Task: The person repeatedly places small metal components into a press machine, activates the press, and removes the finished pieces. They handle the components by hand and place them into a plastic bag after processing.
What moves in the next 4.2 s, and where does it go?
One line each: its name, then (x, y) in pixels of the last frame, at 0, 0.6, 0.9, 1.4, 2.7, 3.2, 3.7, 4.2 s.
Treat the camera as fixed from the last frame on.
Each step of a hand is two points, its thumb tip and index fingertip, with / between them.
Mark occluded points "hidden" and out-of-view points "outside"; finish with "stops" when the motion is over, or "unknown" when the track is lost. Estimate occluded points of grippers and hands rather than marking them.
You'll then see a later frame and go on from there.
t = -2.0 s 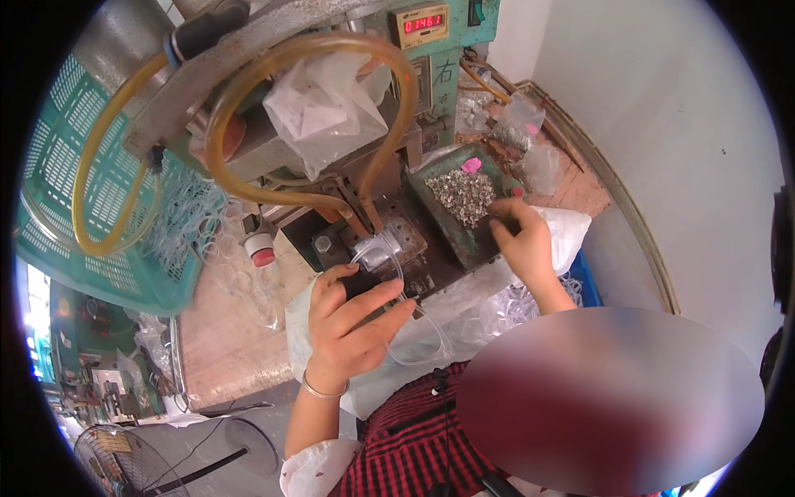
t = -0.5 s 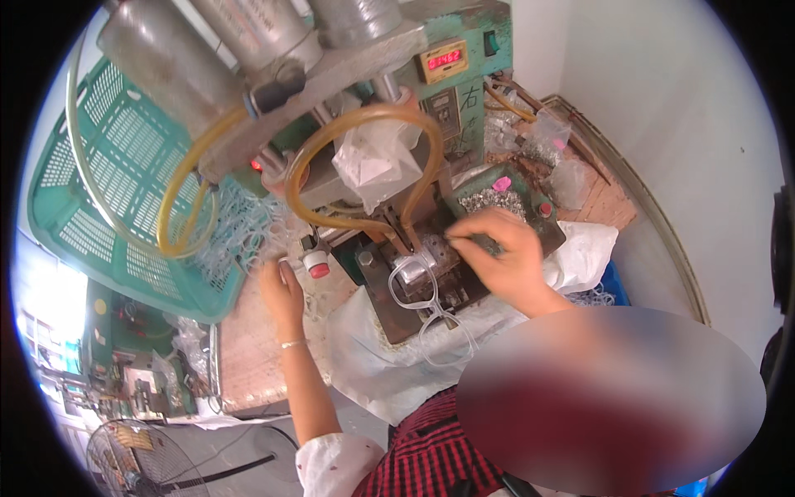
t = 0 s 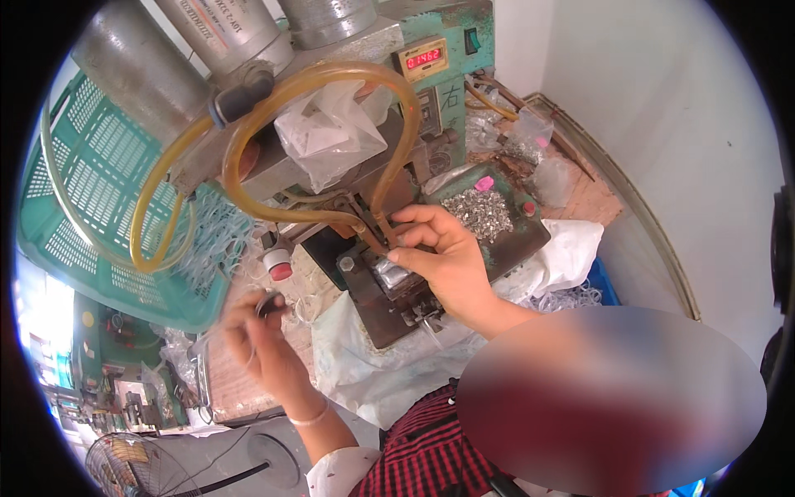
clear plastic eyeglass frame: (252, 333) (418, 311) (416, 314) (421, 312) (421, 312) hidden hidden hidden
clear plastic eyeglass frame: hidden hidden hidden hidden (248, 330) (412, 320) (423, 312) (421, 315)
left hand: (256, 316)/(258, 307) (419, 296)/(429, 311) (413, 306)/(432, 319) (265, 291)/(254, 289) (257, 321)/(250, 299) (411, 330)/(415, 324) (424, 323)/(428, 315) (244, 327)/(233, 319)
right hand: (395, 256)/(397, 217) (515, 216)/(515, 197) (495, 243)/(499, 240) (505, 242)/(507, 239) (394, 257)/(401, 209) (483, 247)/(465, 228) (508, 248)/(506, 240) (508, 239)/(508, 233)

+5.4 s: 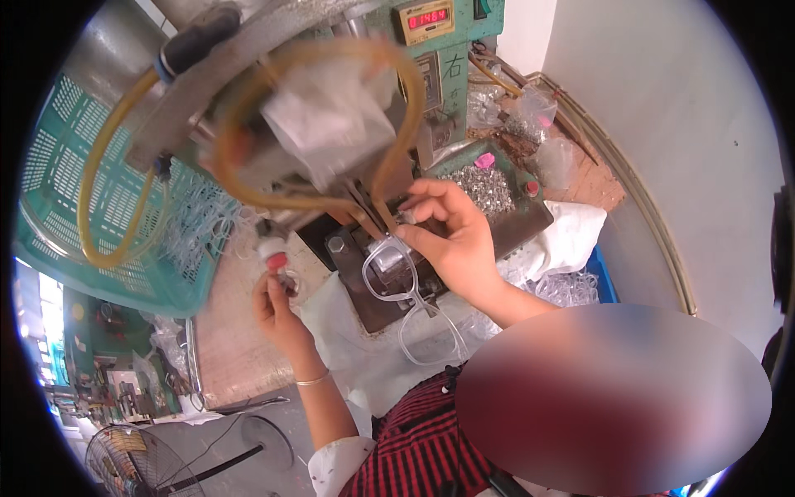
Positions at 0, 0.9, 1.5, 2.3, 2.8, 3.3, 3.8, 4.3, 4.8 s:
clear plastic eyeglass frame: (278, 271) (267, 281) (275, 298) (415, 299) (415, 299) (415, 299) (415, 299) hidden hidden
clear plastic eyeglass frame: hidden hidden hidden hidden hidden hidden (268, 276) (388, 306) (418, 301)
left hand: (269, 282)/(275, 272) (269, 302)/(268, 275) (299, 300)/(297, 292) (339, 313)/(340, 298) (274, 178)/(271, 175) (277, 233)/(277, 224) (263, 287)/(269, 273) (387, 312)/(381, 300) (426, 310)/(431, 299)
right hand: (402, 234)/(408, 192) (390, 240)/(399, 189) (410, 238)/(404, 185) (501, 225)/(503, 221) (504, 211)/(502, 202) (533, 220)/(532, 214) (405, 230)/(409, 191) (427, 250)/(413, 207) (515, 214)/(512, 205)

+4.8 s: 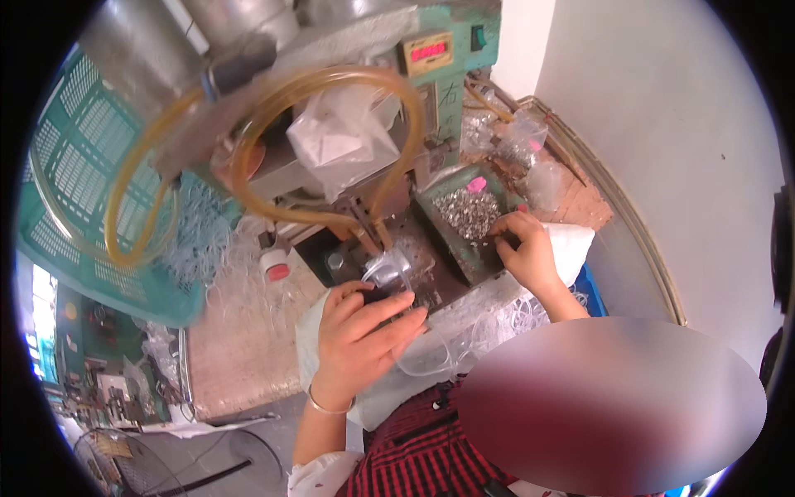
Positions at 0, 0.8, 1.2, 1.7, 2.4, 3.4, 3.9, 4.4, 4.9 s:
clear plastic eyeglass frame: hidden hidden hidden (278, 287) (413, 317) (411, 315) (411, 315) (411, 315) hidden
clear plastic eyeglass frame: hidden hidden hidden hidden hidden hidden hidden (272, 296) (397, 337)
left hand: (418, 325)/(423, 314) (286, 270)/(281, 260) (208, 273)/(211, 265) (271, 292)/(284, 281) (414, 327)/(420, 321) (244, 292)/(239, 288) (248, 281)/(247, 277) (265, 296)/(275, 288) (403, 346)/(408, 337)
right hand: (504, 234)/(501, 226) (472, 223)/(473, 216) (551, 246)/(552, 241) (399, 247)/(405, 212) (482, 202)/(485, 167) (481, 224)/(479, 216) (525, 246)/(525, 239) (398, 252)/(405, 216) (416, 262)/(405, 212)

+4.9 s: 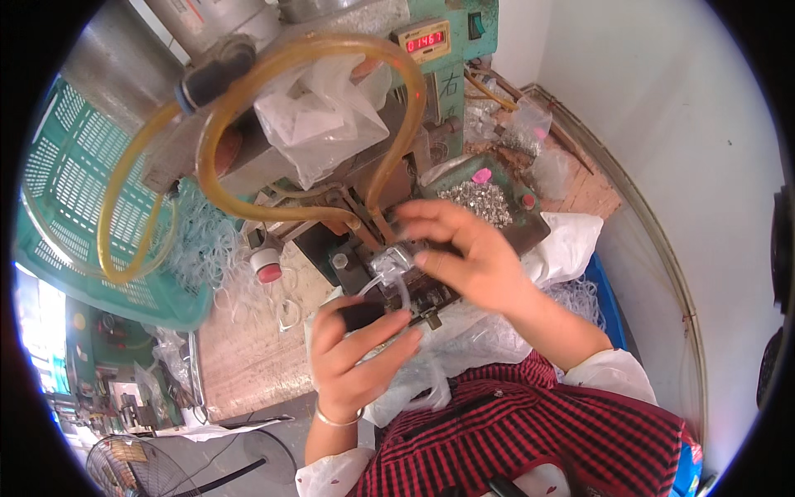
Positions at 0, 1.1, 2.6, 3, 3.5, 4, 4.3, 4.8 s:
clear plastic eyeglass frame: (407, 333) (426, 308) hidden hidden hidden hidden hidden hidden
left hand: (414, 342)/(419, 333) (251, 304)/(242, 296) (474, 353)/(439, 353) (478, 346)/(437, 348) (268, 269)/(255, 260) (288, 283)/(285, 275) (247, 285)/(259, 284) (223, 282)/(233, 278)
right hand: (426, 257)/(413, 206) (490, 218)/(491, 212) (436, 246)/(423, 203) (505, 234)/(506, 227) (515, 219)/(513, 207) (546, 237)/(545, 231) (454, 241)/(450, 228) (397, 247)/(403, 200)

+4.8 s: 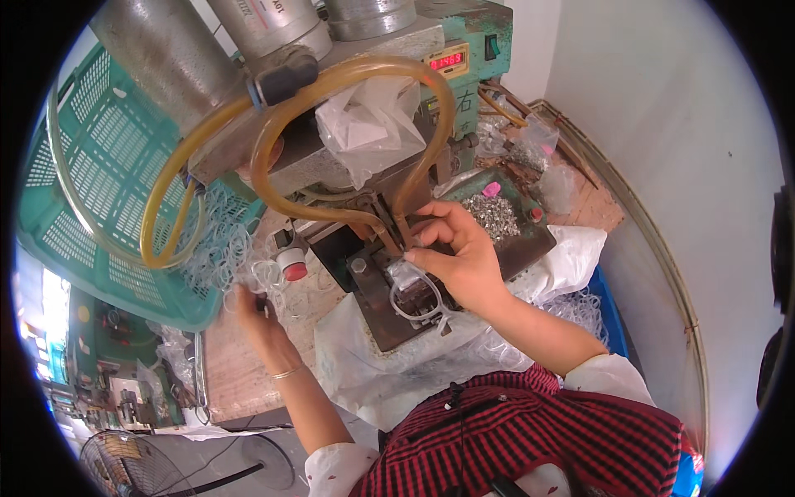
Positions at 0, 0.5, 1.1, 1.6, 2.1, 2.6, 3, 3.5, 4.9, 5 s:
clear plastic eyeglass frame: (255, 286) (428, 321) (429, 318) (431, 318) (431, 318) (431, 318) hidden hidden hidden hidden
clear plastic eyeglass frame: hidden hidden hidden hidden hidden (263, 312) (296, 292) (425, 317) (372, 314) (423, 320)
left hand: (233, 287)/(243, 284) (427, 335)/(431, 329) (429, 344)/(435, 324) (225, 356)/(213, 346) (284, 334)/(281, 337) (245, 320)/(262, 324) (252, 274)/(270, 297) (473, 347)/(438, 363) (405, 337)/(383, 343) (474, 356)/(441, 365)
right hand: (409, 256)/(415, 211) (497, 247)/(485, 237) (513, 250)/(514, 244) (518, 233)/(520, 230) (516, 243)/(517, 234) (470, 241)/(466, 233) (404, 261)/(409, 214) (481, 246)/(474, 223) (433, 280)/(415, 228) (452, 266)/(425, 228)

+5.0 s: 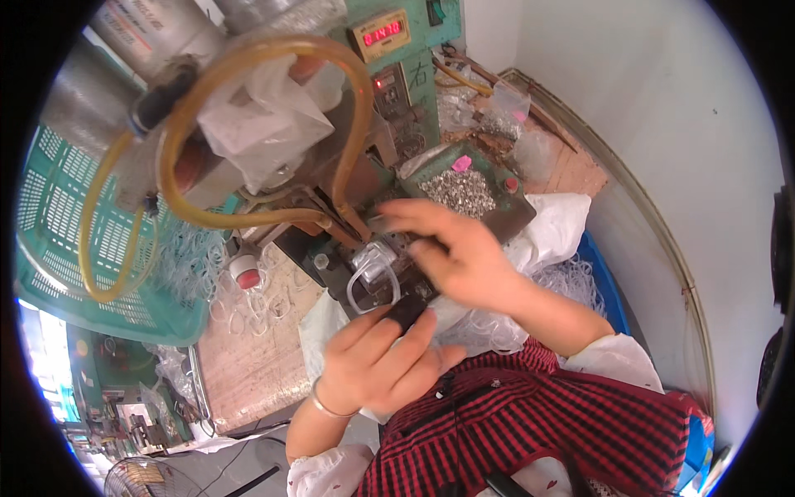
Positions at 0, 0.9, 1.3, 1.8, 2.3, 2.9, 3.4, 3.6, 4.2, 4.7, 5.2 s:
clear plastic eyeglass frame: (395, 311) (414, 300) (408, 305) (408, 305) (408, 305) hidden hidden hidden hidden hidden hidden
clear plastic eyeglass frame: hidden hidden hidden (245, 306) (277, 297) (396, 325) (404, 305) stops
clear plastic eyeglass frame: hidden hidden hidden hidden hidden hidden hidden hidden hidden (259, 288) (236, 334)
left hand: (456, 344)/(419, 357) (451, 354)/(425, 346) (217, 343)/(202, 334) (260, 321)/(251, 310) (266, 302)/(272, 294) (402, 302)/(420, 317) (397, 286)/(426, 304) (387, 357)/(399, 347) (260, 287)/(254, 286) (257, 287)/(261, 279) (239, 358)/(231, 334)
right hand: (425, 248)/(393, 210) (470, 197)/(469, 191) (496, 220)/(497, 213) (524, 219)/(522, 209) (391, 238)/(393, 191) (427, 226)/(404, 182) (490, 219)/(493, 213) (489, 216)/(491, 214) (518, 216)/(516, 210) (410, 221)/(405, 189) (380, 242)/(379, 196)

